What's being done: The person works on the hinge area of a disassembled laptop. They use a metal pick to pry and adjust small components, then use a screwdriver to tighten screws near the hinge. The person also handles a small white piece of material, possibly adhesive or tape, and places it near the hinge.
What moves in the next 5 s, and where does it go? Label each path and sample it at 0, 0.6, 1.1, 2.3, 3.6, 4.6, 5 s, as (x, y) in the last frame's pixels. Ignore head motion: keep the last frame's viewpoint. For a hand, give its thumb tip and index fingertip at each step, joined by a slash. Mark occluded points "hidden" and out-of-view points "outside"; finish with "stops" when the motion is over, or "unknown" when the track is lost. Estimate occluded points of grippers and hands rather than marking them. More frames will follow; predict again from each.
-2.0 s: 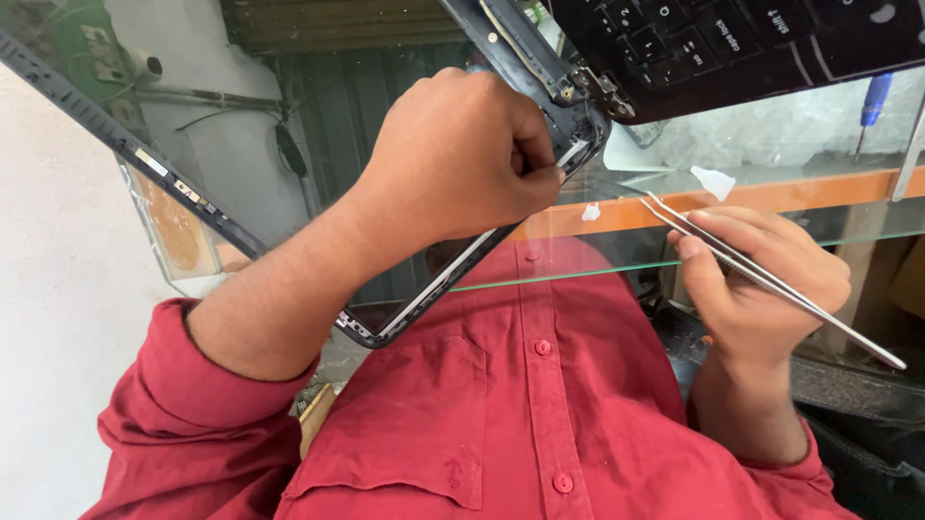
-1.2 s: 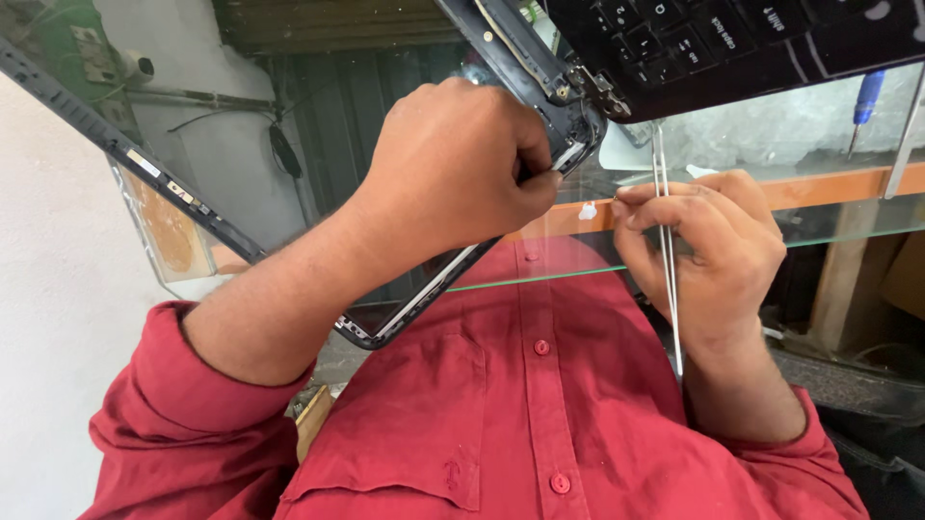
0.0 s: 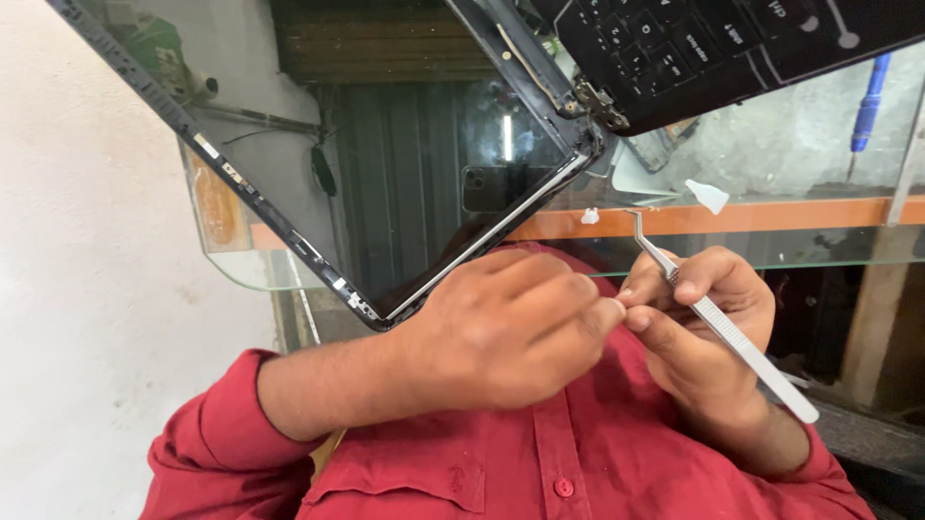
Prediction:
metal tweezers with bent tips: (718, 321) (700, 274) (669, 254) (684, 242) (690, 249) (677, 247) (681, 242)
left hand: (599, 319)/(616, 300) (555, 134)/(562, 127) (551, 132)/(553, 126) (558, 128)/(553, 127) (541, 155)/(538, 147) (544, 158)/(547, 149) (546, 152)/(539, 148)
right hand: (640, 318)/(683, 306) (644, 216)/(666, 185) (624, 198)/(636, 180) (628, 192)/(637, 180) (626, 194)/(629, 181) (618, 195)/(624, 179) (625, 190)/(627, 172)

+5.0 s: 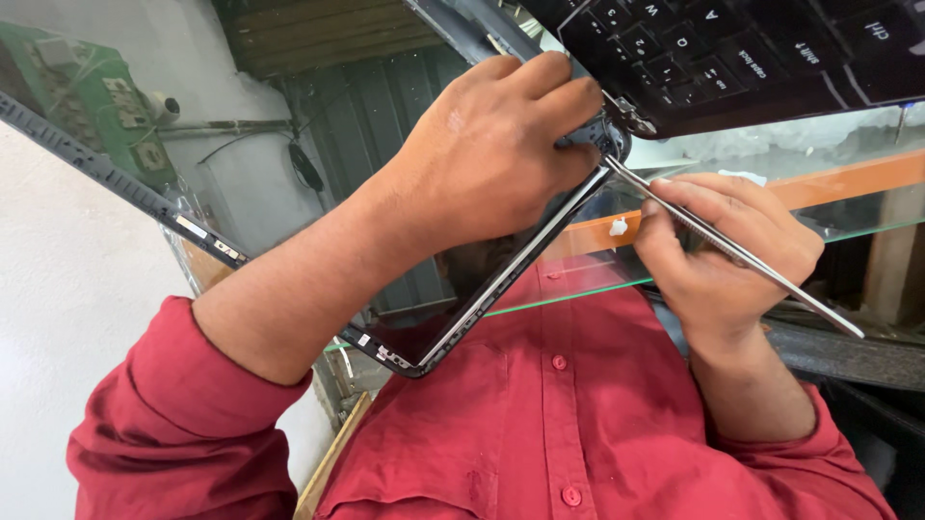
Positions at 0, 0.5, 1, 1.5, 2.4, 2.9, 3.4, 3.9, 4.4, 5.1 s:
metal tweezers with bent tips: (734, 250) (756, 249) (771, 254) (858, 333) (686, 196) (671, 199) (679, 196) (684, 197) (680, 199) (652, 181)
left hand: (574, 172)/(564, 166) (571, 183)/(556, 172) (579, 168)/(565, 168) (561, 167)/(561, 151) (580, 196)/(555, 197) (579, 202)/(549, 199) (577, 202)/(574, 178) (584, 211)/(558, 199) (586, 215)/(558, 201) (571, 210)/(546, 209)
right hand: (662, 195)/(666, 179) (676, 195)/(688, 181) (694, 200)/(710, 190) (802, 304)/(814, 286) (679, 207)/(657, 166) (661, 204)/(643, 167) (666, 199)/(641, 162) (667, 198)/(635, 163) (670, 210)/(632, 168) (652, 189)/(662, 169)

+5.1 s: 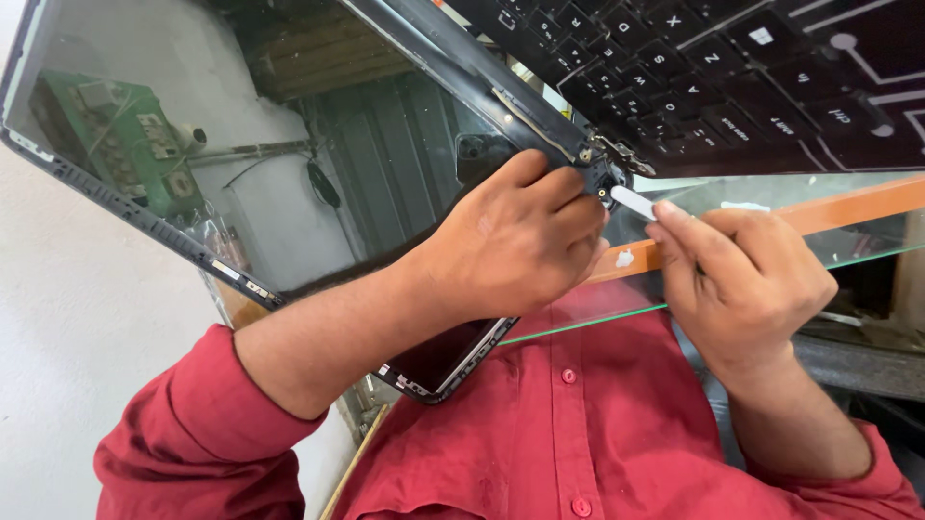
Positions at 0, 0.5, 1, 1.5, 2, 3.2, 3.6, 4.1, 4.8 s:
metal tweezers with bent tips: (658, 217) (644, 208) (641, 204) (648, 202) (650, 199) (678, 204) (853, 237) (887, 235) (874, 230)
left hand: (579, 247)/(556, 246) (586, 246)/(578, 227) (606, 215)/(573, 219) (606, 187)/(574, 172) (586, 167)/(574, 144) (593, 214)/(574, 211) (588, 230)/(598, 207) (585, 242)/(595, 213) (581, 208)/(609, 199)
right hand: (658, 223)/(666, 206) (655, 213)/(667, 211) (660, 210)/(670, 211) (659, 204)/(672, 218) (665, 202)/(682, 228) (688, 214)/(707, 214) (838, 246)/(874, 240) (862, 232)/(891, 233) (843, 213)/(868, 185)

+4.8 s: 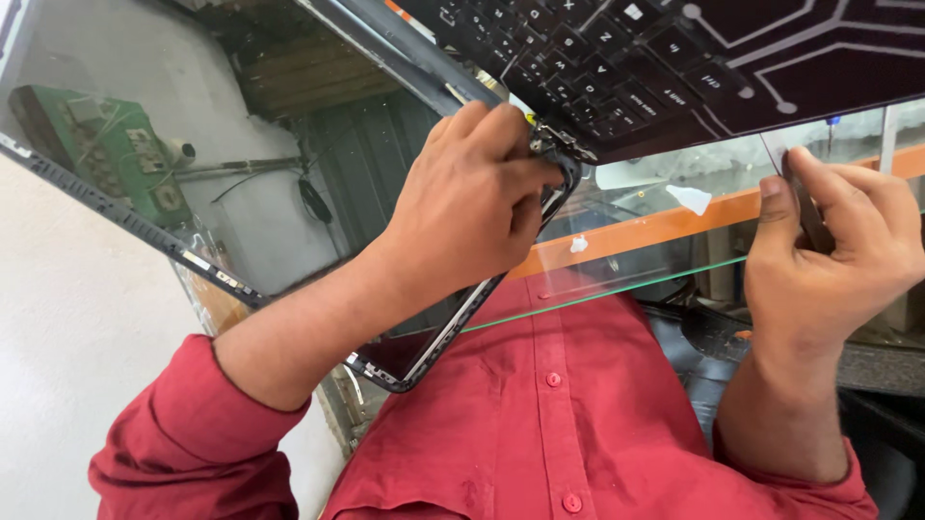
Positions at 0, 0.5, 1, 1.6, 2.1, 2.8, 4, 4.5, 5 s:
metal tweezers with bent tips: (804, 209) (786, 214) (597, 204) (586, 198) (584, 197) (585, 197) (592, 193) (790, 197) (771, 181)
left hand: (529, 192)/(554, 183) (534, 185)/(548, 177) (537, 176)/(554, 178) (538, 178)/(554, 177) (536, 176)/(554, 178) (537, 177)/(554, 177) (533, 191)/(530, 192) (534, 178)/(523, 182) (525, 161)/(534, 155)
right hand: (777, 195)/(795, 167) (764, 214)/(776, 176) (611, 210)/(611, 198) (602, 206)/(608, 213) (607, 201)/(621, 229) (609, 202)/(615, 226) (615, 203)/(617, 210) (772, 219)/(798, 206) (752, 170)/(768, 153)

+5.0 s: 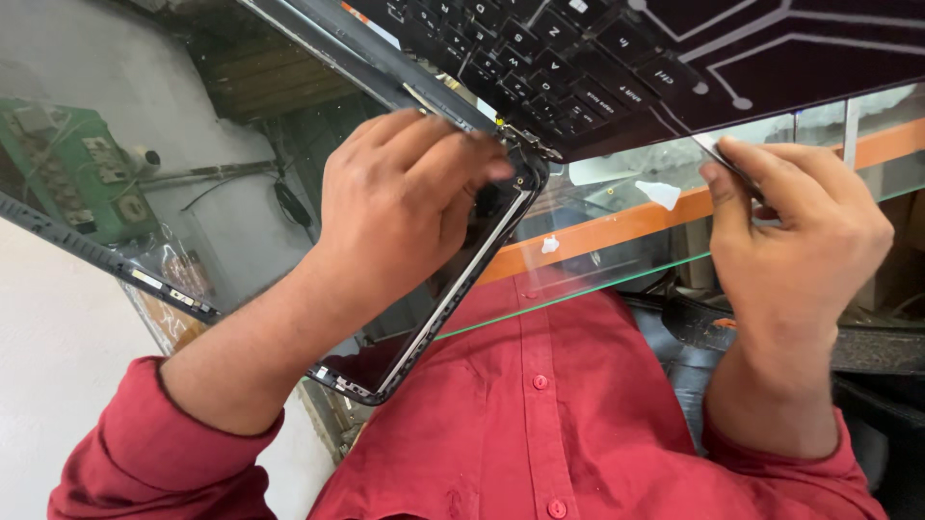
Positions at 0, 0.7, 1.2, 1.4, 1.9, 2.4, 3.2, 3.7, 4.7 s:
metal tweezers with bent tips: (737, 173) (724, 199) (669, 235) (665, 241) (633, 271) (639, 263) (634, 261) (625, 272) (565, 287)
left hand: (487, 162)/(495, 155) (497, 202)/(512, 188) (491, 197)/(509, 168) (492, 198)/(504, 171) (498, 191)/(496, 178) (495, 190)/(503, 173) (473, 189)/(484, 179) (489, 199)/(505, 172) (502, 210)/(509, 172)
right hand: (718, 162)/(733, 145) (781, 210)/(784, 200) (631, 210)/(706, 222) (625, 219)/(659, 220) (596, 229)/(643, 268) (597, 222)/(650, 260) (594, 223)/(654, 262) (586, 230)/(642, 271) (557, 254)/(565, 298)

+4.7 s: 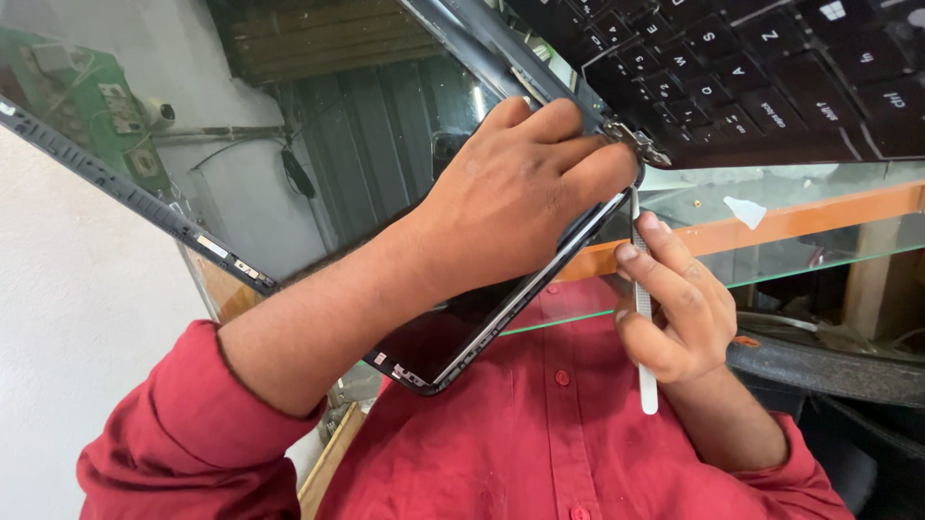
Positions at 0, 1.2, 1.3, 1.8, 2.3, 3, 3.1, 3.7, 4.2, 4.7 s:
metal tweezers with bent tips: (642, 296) (693, 286) (698, 286) (735, 303) (892, 317) (771, 265) (737, 244) (730, 281) (739, 281) (786, 279)
small brass threaded insert: hidden hidden hidden hidden (699, 233) (699, 233) (696, 239) (673, 274) hidden hidden
left hand: (599, 212)/(615, 174) (583, 204)/(602, 179) (581, 206)/(601, 181) (583, 197)/(599, 180) (583, 199)/(601, 175) (579, 195)/(597, 179) (579, 193)/(595, 179) (657, 300)/(666, 282) (598, 263)/(612, 243) (586, 192)/(604, 171)
right hand: (634, 262)/(641, 307) (664, 254)/(694, 292) (662, 251)/(697, 292) (700, 269)/(761, 310) (857, 287)/outside (745, 247)/(756, 232) (723, 225)/(726, 206) (695, 270)/(673, 286) (714, 267)/(665, 267) (742, 258)/(800, 262)

